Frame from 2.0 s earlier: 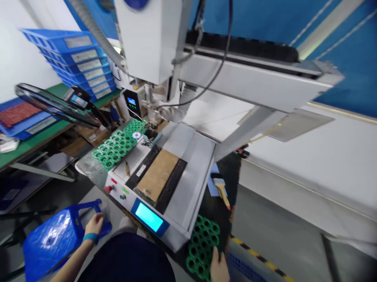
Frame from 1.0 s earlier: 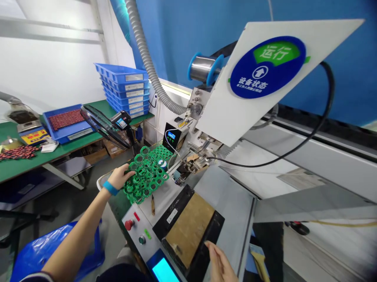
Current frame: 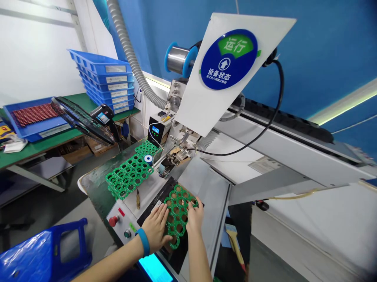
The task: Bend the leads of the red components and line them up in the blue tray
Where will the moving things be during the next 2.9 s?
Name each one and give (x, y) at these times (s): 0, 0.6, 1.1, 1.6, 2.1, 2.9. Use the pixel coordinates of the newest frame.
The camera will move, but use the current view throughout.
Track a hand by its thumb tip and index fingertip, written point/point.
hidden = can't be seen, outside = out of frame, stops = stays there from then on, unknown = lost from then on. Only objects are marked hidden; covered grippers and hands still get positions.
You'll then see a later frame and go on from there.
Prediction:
right hand: (191, 198)/(193, 196) (185, 196)/(190, 191) (171, 196)/(178, 186) (168, 197)/(178, 185) stops

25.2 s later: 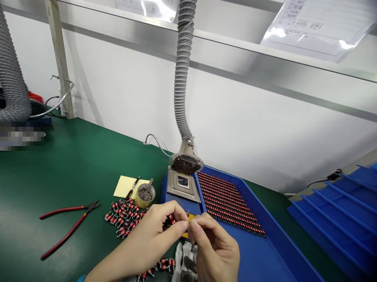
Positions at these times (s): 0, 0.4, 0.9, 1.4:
right hand: (192, 220)/(188, 227) (188, 220)/(187, 227) (182, 235)/(183, 246) (190, 221)/(186, 236)

